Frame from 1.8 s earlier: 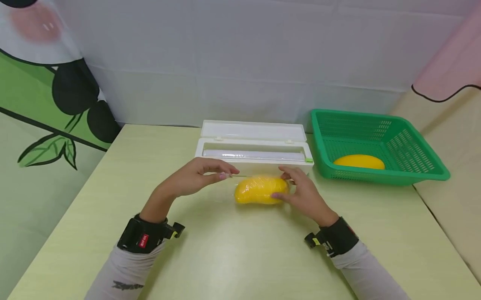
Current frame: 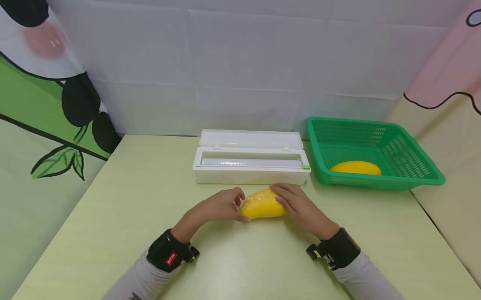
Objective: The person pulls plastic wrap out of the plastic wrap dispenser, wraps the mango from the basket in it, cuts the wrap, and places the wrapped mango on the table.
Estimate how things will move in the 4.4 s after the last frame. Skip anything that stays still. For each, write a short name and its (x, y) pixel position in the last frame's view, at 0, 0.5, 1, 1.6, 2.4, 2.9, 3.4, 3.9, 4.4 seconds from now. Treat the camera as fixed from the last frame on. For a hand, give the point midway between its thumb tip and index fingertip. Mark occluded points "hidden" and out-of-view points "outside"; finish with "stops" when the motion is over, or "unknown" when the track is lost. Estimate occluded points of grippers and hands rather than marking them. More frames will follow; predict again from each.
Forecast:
plastic-wrapped yellow mango: (265, 204) (262, 202) (274, 157) (273, 164) (253, 157) (255, 164) (257, 153) (241, 159) (178, 151)
left hand: (240, 210) (244, 208) (254, 154) (248, 145) (227, 141) (230, 141) (238, 142) (226, 145) (163, 133)
right hand: (266, 194) (263, 185) (290, 152) (282, 183) (264, 156) (260, 163) (261, 161) (246, 171) (253, 167)

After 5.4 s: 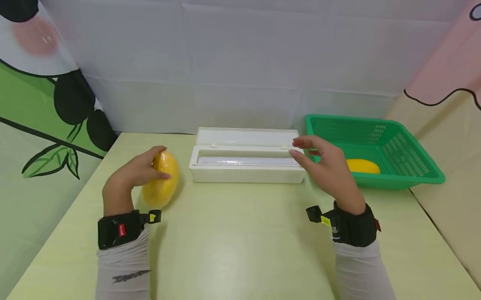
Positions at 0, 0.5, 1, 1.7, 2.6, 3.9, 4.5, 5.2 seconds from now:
plastic-wrapped yellow mango: (160, 181) (148, 188) (145, 192) (136, 196) stops
left hand: (163, 161) (147, 169) (143, 173) (191, 154) (207, 165) (204, 154) (202, 150) (200, 145)
right hand: (285, 147) (283, 151) (286, 150) (280, 160) (276, 164) (280, 157) (281, 153) (282, 149)

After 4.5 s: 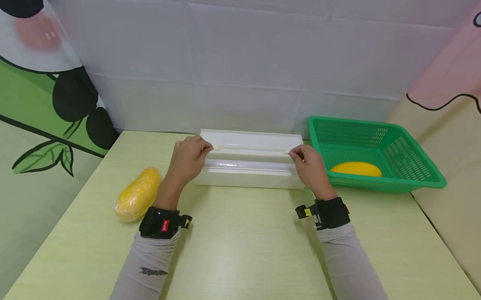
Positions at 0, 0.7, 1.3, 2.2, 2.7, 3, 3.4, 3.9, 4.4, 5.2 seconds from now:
clear plastic wrap sheet: (251, 157) (250, 156) (251, 155) (252, 153) (252, 151) (253, 151) (257, 151) stops
left hand: (205, 149) (203, 144) (203, 142) (201, 137) (201, 135) (202, 134) (204, 133) (203, 132) stops
right hand: (284, 154) (286, 150) (287, 148) (291, 144) (293, 142) (295, 141) (299, 141) (301, 140) (304, 139) (307, 138)

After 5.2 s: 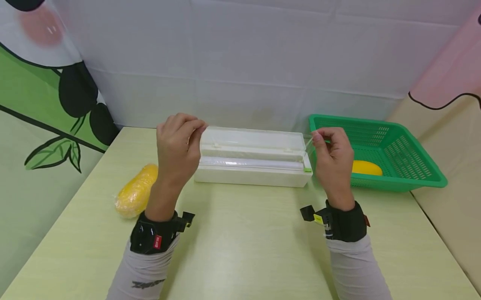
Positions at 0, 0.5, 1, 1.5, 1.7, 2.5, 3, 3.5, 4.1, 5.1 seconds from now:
left hand: (199, 125) (198, 124) (200, 124) (199, 123) (198, 122) (198, 123) (197, 124) (194, 123) (188, 121) (184, 121)
right hand: (307, 135) (310, 135) (315, 134) (316, 133) (317, 133) (322, 134) (321, 132) (326, 135) (330, 134) (334, 137)

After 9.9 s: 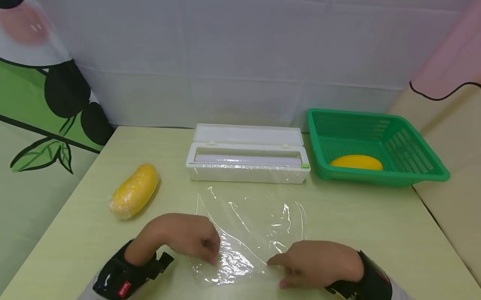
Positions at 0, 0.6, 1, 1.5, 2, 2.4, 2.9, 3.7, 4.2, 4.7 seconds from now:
yellow mango: (357, 163) (357, 163) (357, 163) (349, 161) (347, 158) (353, 146) (336, 135) (262, 189) (251, 213) (247, 221)
clear plastic wrap sheet: (250, 229) (240, 234) stops
left hand: (207, 259) (203, 168) (203, 168) (202, 168) (202, 167) stops
right hand: (267, 275) (319, 165) (340, 157) (349, 160) (349, 157) (348, 149) (335, 139) (266, 190) (251, 214) (246, 223)

